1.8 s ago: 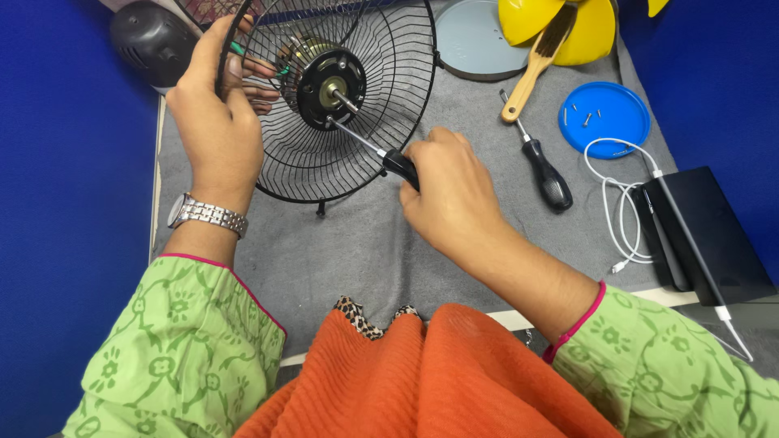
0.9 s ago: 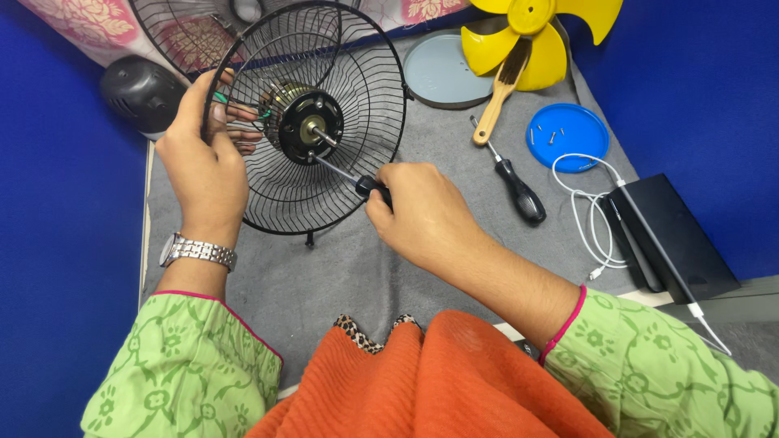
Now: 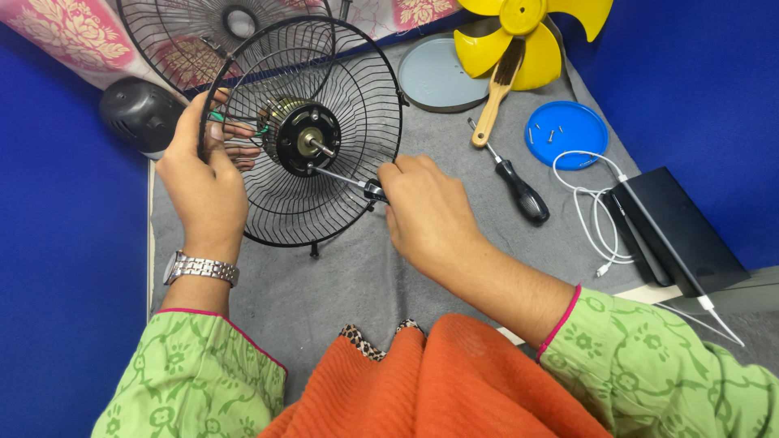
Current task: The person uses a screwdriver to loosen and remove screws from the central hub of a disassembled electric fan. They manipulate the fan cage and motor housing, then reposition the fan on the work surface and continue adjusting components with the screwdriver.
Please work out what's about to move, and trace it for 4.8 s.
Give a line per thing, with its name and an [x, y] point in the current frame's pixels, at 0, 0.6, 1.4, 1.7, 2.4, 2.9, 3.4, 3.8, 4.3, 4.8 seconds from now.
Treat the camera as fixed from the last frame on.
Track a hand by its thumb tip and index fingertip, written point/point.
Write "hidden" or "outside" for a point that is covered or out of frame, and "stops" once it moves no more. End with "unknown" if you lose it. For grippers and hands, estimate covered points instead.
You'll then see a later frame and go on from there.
black-handled screwdriver: [372, 189] [368, 196] [365, 196] [370, 197] [367, 202] [368, 202] [364, 208] [368, 198] [365, 194] [358, 194]
right hand: [389, 207]/[390, 189] [386, 219]/[384, 189] [375, 214]/[393, 218] [385, 214]/[385, 190] [373, 225]/[384, 213] [375, 224]/[385, 211] [375, 231]/[380, 221] [385, 217]/[384, 187] [388, 211]/[370, 183] [386, 217]/[361, 185]

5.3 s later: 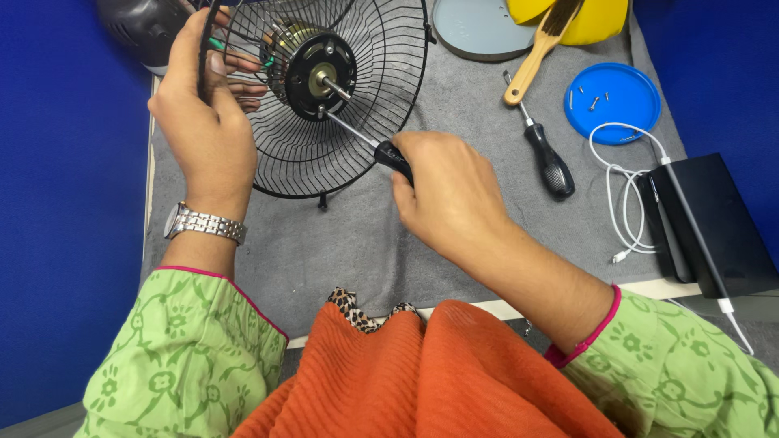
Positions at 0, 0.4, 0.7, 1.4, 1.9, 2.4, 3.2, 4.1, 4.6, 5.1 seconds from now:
black wire fan cage with motor: [315, 74] [314, 74] [315, 75] [315, 73] [317, 76] [316, 72] [316, 71] [297, 90] [298, 79] [275, 66]
black-handled screwdriver: [385, 152] [386, 154] [385, 144] [391, 153] [397, 157] [386, 160] [403, 172] [423, 173] [437, 172] [459, 173]
small silver screw: [323, 109] [321, 109] [321, 110] [322, 111] [321, 114] [322, 107] [332, 115] [360, 116] [373, 109] [387, 92]
left hand: [215, 57]/[218, 11] [216, 52]/[218, 12] [213, 55]/[217, 9] [214, 55]/[214, 7] [218, 59]/[217, 10] [215, 51]/[221, 4] [210, 52]/[204, 9] [206, 84]/[200, 61] [206, 89]/[153, 25] [376, 74]/[388, 59]
right hand: [397, 175]/[398, 155] [393, 180]/[408, 172] [406, 166]/[404, 138] [400, 174]/[409, 147] [401, 174]/[414, 160] [393, 184]/[398, 153] [412, 198]/[413, 174] [430, 197]/[432, 175] [443, 199]/[445, 176] [463, 203]/[466, 177]

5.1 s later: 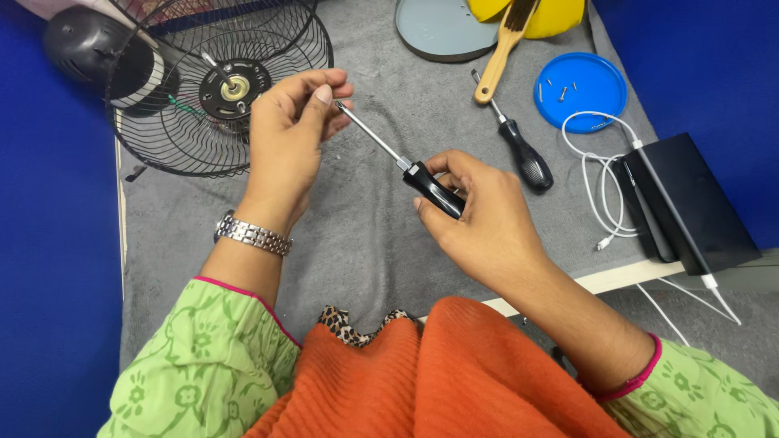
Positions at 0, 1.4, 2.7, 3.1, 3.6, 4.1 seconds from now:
black-handled screwdriver: [415, 175] [539, 106] [617, 34] [543, 68] [417, 105] [316, 181]
small silver screw: [337, 103] [488, 113] hidden hidden hidden hidden
left hand: [326, 86]/[338, 72] [476, 111]/[483, 114] [435, 133]/[442, 121] [431, 124]/[440, 109] [342, 108]/[351, 89] [159, 149]/[103, 121]
right hand: [421, 204]/[423, 179] [498, 123]/[499, 112] [595, 47]/[598, 54] [517, 83]/[516, 88] [407, 128]/[401, 120] [335, 191]/[290, 139]

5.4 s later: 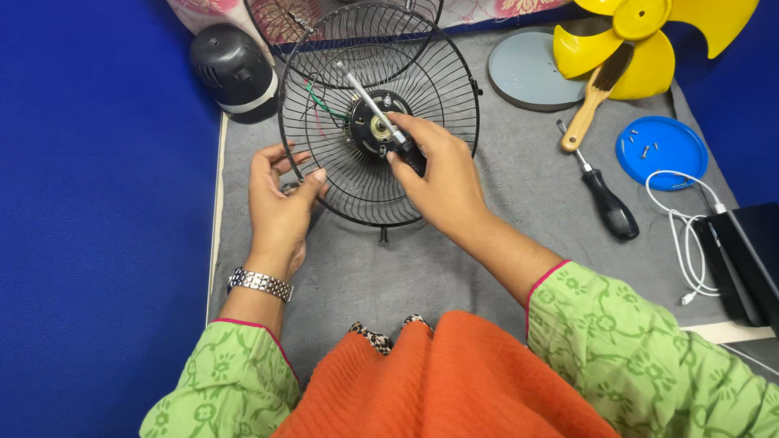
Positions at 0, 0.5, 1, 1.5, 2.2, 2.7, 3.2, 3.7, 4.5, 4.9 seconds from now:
black wire fan cage with motor: [379, 124] [374, 131] [364, 135] [370, 118] [366, 126] stops
black-handled screwdriver: [402, 145] [393, 145] [418, 164] [416, 154] [408, 132] [402, 127] stops
left hand: [321, 176]/[293, 148] [310, 128]/[261, 128] [303, 105]/[307, 118] [295, 108]/[309, 112] [293, 122]/[304, 124] [301, 112]/[307, 117] stops
right hand: [397, 155]/[398, 120] [388, 162]/[387, 129] [409, 174]/[407, 146] [417, 161]/[402, 143] [417, 146]/[398, 120] [412, 146]/[392, 118] [408, 145]/[388, 116] stops

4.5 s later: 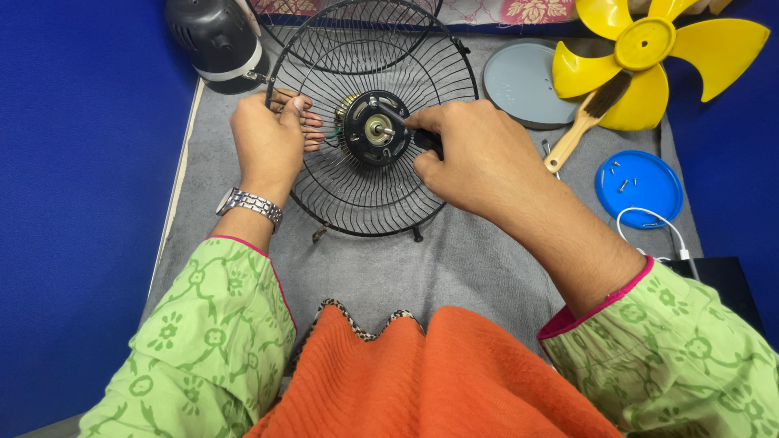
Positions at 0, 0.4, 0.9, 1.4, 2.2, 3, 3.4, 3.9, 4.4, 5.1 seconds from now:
black wire fan cage with motor: [374, 127] [375, 126] [374, 126] [379, 127] [377, 144] [387, 93] [388, 93] [383, 89] [380, 86] [385, 94]
black-handled screwdriver: [420, 136] [420, 137] [415, 135] [421, 136] [431, 162] [444, 167] [446, 158] [435, 147] [436, 145] [424, 149]
small silver screw: [372, 101] [372, 101] [372, 101] [372, 101] [372, 101] [383, 73] [385, 72] [379, 68] [378, 65] [377, 72]
left hand: [302, 97]/[309, 105] [302, 98]/[310, 105] [303, 97]/[309, 105] [310, 80]/[220, 13] [360, 51]/[331, 80] [336, 7]/[344, 15] [338, 8]/[348, 14] [329, 7]/outside [330, 0]/outside [329, 12]/[336, 7]
right hand: [428, 158]/[411, 123] [427, 160]/[412, 125] [419, 155]/[408, 126] [423, 155]/[415, 126] [438, 182]/[443, 147] [442, 198]/[435, 151] [464, 164]/[438, 159] [462, 147]/[437, 150] [462, 141]/[426, 139] [429, 186]/[429, 133]

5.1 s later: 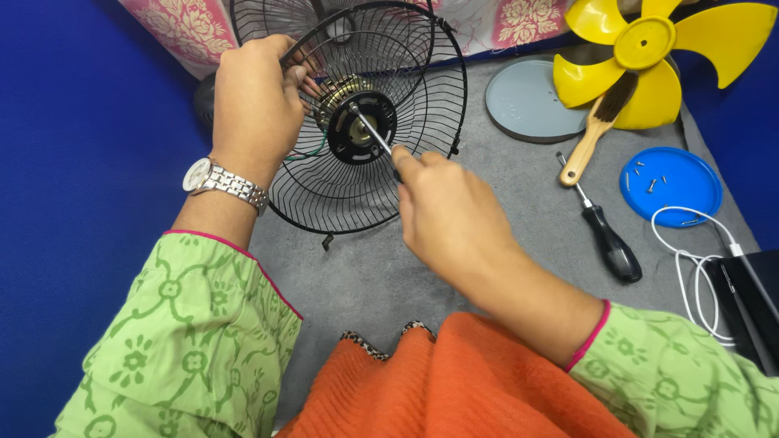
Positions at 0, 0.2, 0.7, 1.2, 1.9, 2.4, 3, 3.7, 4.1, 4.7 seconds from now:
black-handled screwdriver: [397, 164] [394, 169] [400, 173] [399, 170] [403, 164] [409, 170] [408, 168] [404, 166] [417, 179] [406, 161]
left hand: [299, 64]/[304, 59] [301, 67]/[306, 67] [298, 64]/[306, 60] [298, 62]/[305, 56] [313, 59]/[323, 61] [317, 51]/[327, 47] [308, 52]/[313, 40] [304, 51]/[310, 39] [312, 52]/[316, 52] [313, 55]/[315, 50]
right hand: [406, 196]/[400, 150] [401, 209]/[401, 157] [416, 181]/[386, 172] [418, 176]/[382, 164] [418, 202]/[411, 159] [419, 172]/[395, 162] [417, 187]/[398, 149] [414, 166]/[385, 157] [419, 187]/[409, 169] [412, 187]/[406, 146]

